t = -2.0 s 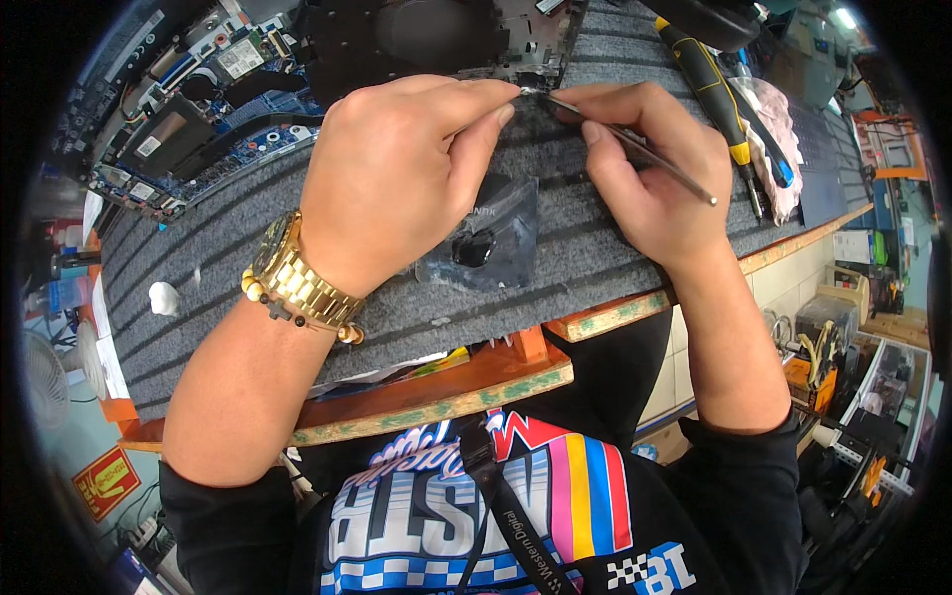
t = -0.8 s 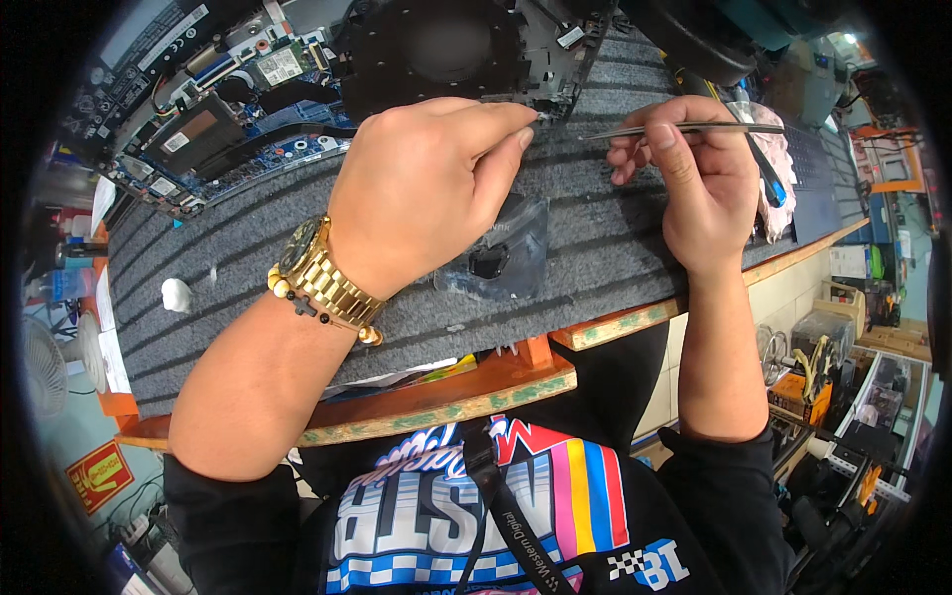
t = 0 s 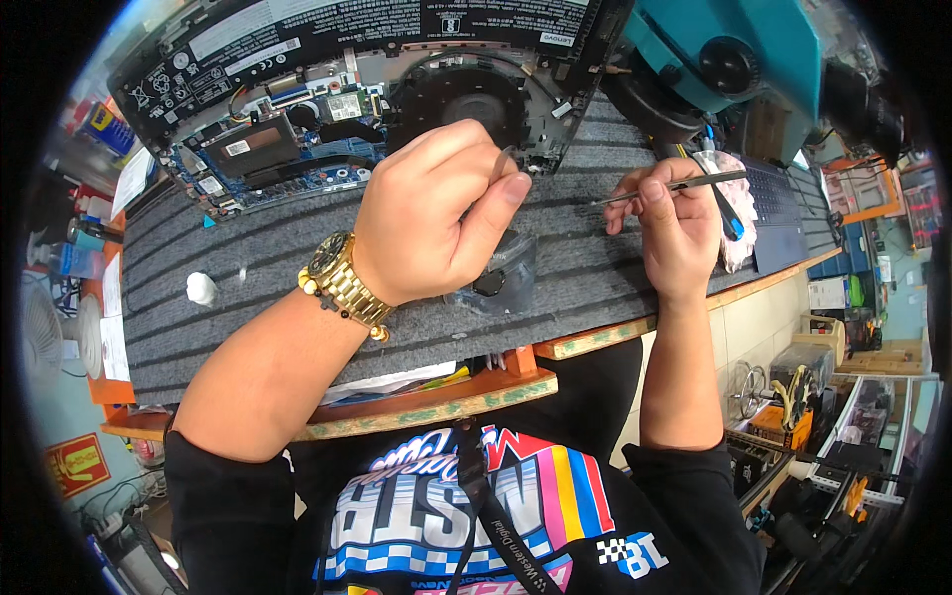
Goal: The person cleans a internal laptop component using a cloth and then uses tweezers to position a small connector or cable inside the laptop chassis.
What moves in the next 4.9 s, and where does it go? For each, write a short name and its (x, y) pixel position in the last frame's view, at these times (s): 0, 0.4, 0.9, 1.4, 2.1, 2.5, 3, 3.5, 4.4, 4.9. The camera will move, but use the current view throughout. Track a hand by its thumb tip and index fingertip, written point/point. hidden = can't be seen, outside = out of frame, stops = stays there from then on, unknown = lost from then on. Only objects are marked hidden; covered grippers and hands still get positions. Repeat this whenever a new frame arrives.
metal tweezers: (672, 186) (660, 282) (657, 338) (669, 351) (605, 368) (598, 313) (585, 361) (556, 411) (517, 363) (541, 418)
thin flat metal blade tool: (503, 158) (580, 281) (586, 351) (596, 367) (598, 378) (605, 341) (612, 391) (598, 430) (558, 397) (563, 450)
left hand: (509, 179)/(505, 187) (551, 277)/(578, 249) (545, 339)/(541, 336) (564, 366)/(531, 362) (597, 390)/(579, 371) (609, 354)/(575, 348) (607, 395)/(570, 380) (603, 420)/(575, 402) (593, 383)/(562, 383) (584, 419)/(573, 411)
right hand: (642, 183)/(647, 177) (633, 273)/(645, 264) (618, 338)/(628, 329) (647, 359)/(645, 344) (572, 401)/(563, 381) (610, 396)/(598, 404) (609, 371)/(603, 377) (614, 395)/(628, 392) (631, 368)/(623, 347) (621, 390)/(630, 389)

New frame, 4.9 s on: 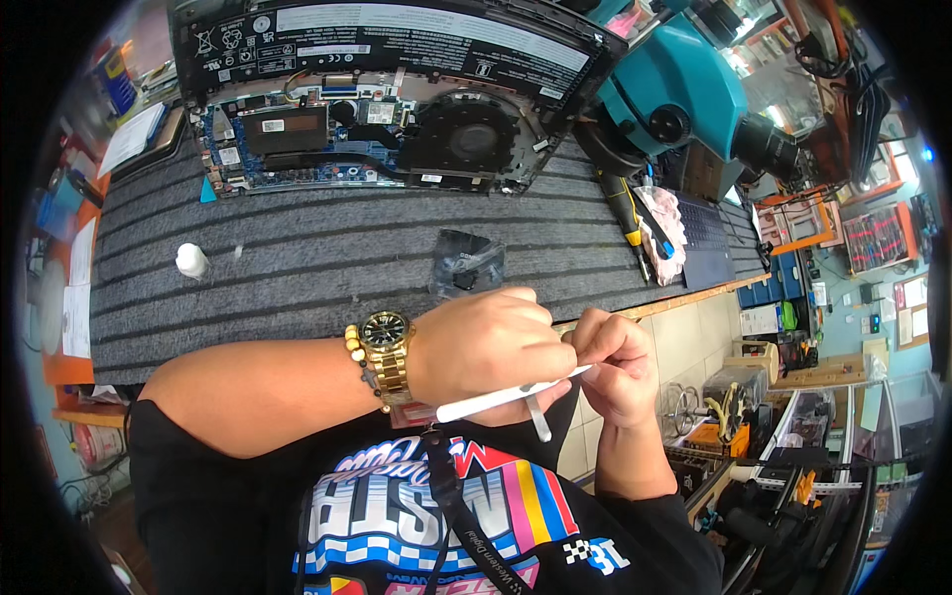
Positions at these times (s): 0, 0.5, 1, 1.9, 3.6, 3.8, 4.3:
metal tweezers: (513, 393) (516, 396) (524, 385) (597, 226) (569, 228) stops
thin flat metal blade tool: (537, 415) (539, 415) (541, 404) hidden (501, 189) stops
left hand: (552, 389)/(544, 379) (549, 394)/(534, 381) (551, 385)/(528, 375) (497, 183)/(485, 187) (490, 204)/(499, 190) (491, 204)/(502, 188) (495, 208)/(507, 192)
right hand: (578, 370)/(586, 368) (577, 364)/(576, 360) (565, 373)/(571, 357) (544, 211)/(547, 204) (532, 215)/(535, 203) stops

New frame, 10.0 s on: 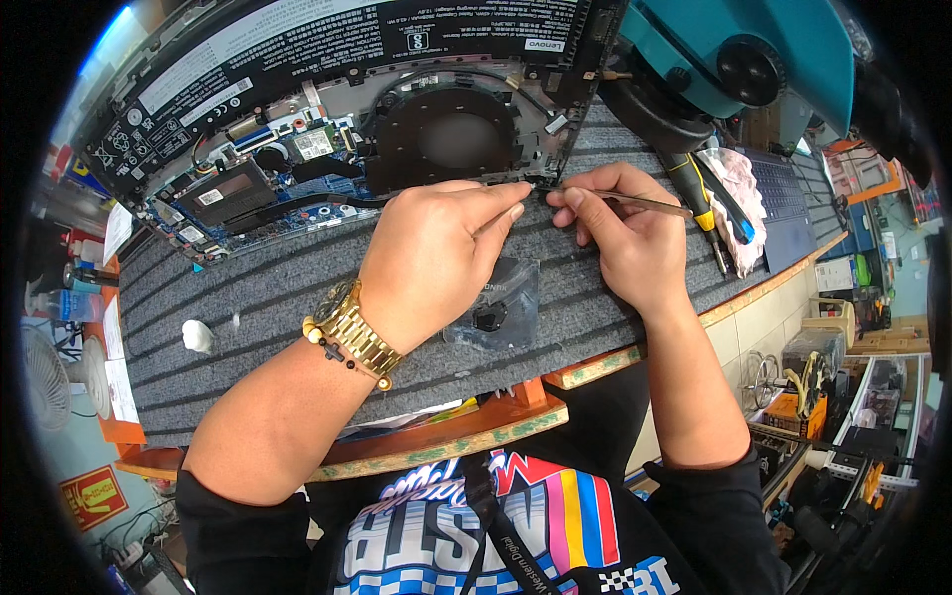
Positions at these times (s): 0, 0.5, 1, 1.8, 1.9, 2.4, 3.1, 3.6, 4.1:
metal tweezers: (622, 199) (625, 198) (619, 208) (605, 249) (604, 248) (591, 247) (601, 239) (600, 238) (605, 232)
right hand: (571, 193)/(565, 187) (573, 191)/(568, 185) (567, 200)/(565, 196) (568, 227)/(568, 216) (569, 227)/(570, 216) (561, 223)/(562, 214) (565, 220)/(567, 211) (563, 218)/(564, 207) (562, 212)/(563, 204)

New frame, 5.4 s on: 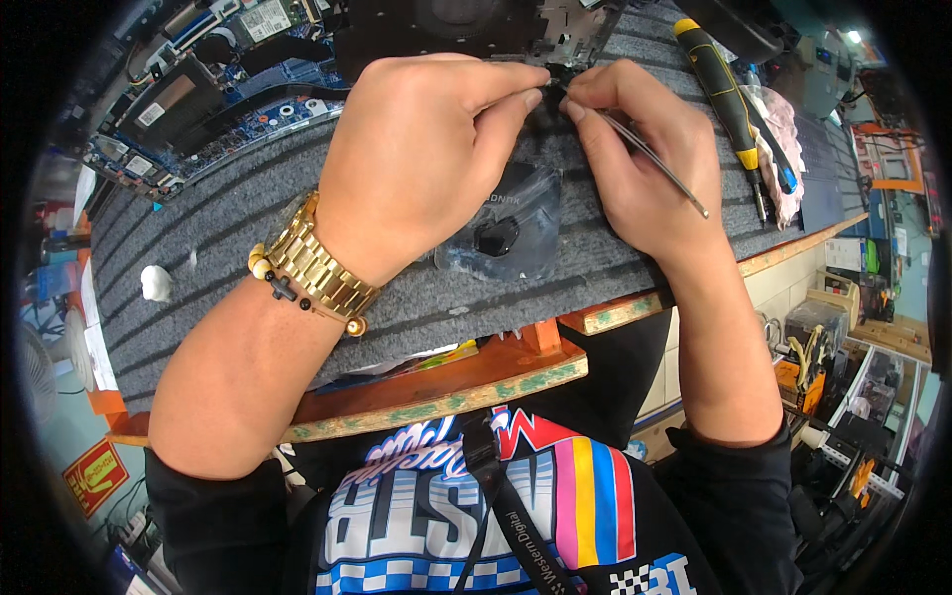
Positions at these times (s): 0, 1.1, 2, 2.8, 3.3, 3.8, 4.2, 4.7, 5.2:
metal tweezers: (637, 144) (637, 150) (638, 158) (661, 114) (658, 117) (660, 116) (658, 122) (654, 122) (663, 103)
right hand: (584, 109)/(589, 100) (583, 116)/(586, 104) (579, 117)/(584, 100) (588, 98)/(582, 89) (589, 103)/(584, 90) (578, 112)/(580, 101) (581, 105)/(590, 85) (578, 105)/(584, 85) (581, 95)/(576, 84)

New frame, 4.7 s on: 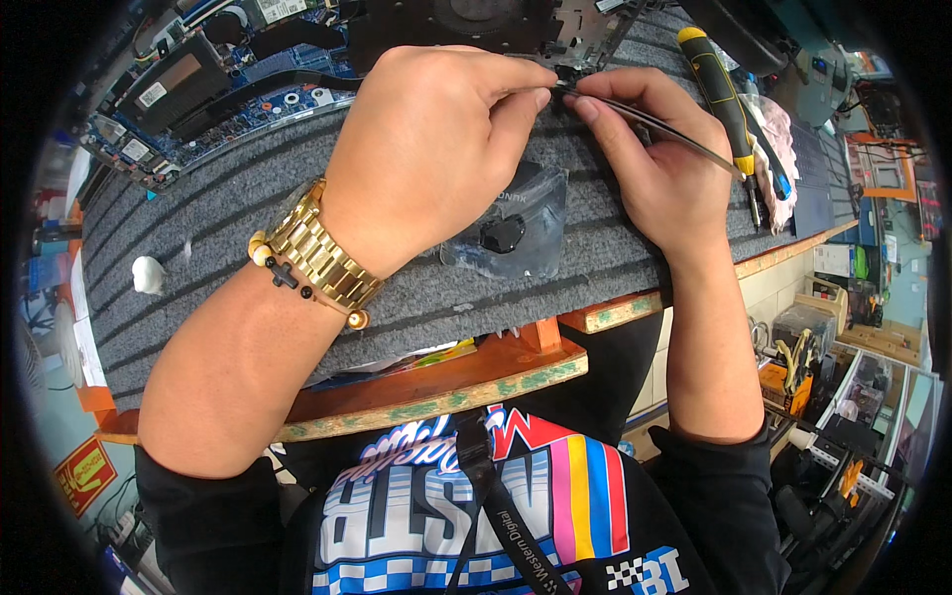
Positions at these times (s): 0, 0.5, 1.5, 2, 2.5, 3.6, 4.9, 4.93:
metal tweezers: (654, 125) (663, 107) (709, 208) (739, 387) (744, 395) (741, 356) (660, 456) (659, 458)
thin flat metal blade tool: hidden hidden (646, 189) (691, 413) (691, 391) (606, 293) (641, 496) (640, 498)
left hand: (530, 95)/(545, 76) (525, 95)/(541, 76) (605, 203)/(597, 179) (620, 414)/(604, 399) (639, 419)/(633, 395) (628, 354)/(633, 337) (650, 451)/(594, 441) (648, 454)/(591, 445)
right hand: (580, 106)/(587, 87) (583, 97)/(578, 86) (645, 213)/(669, 192) (704, 409)/(721, 386) (686, 413)/(720, 388) (694, 360)/(727, 338) (657, 396)/(656, 392) (661, 395)/(658, 394)

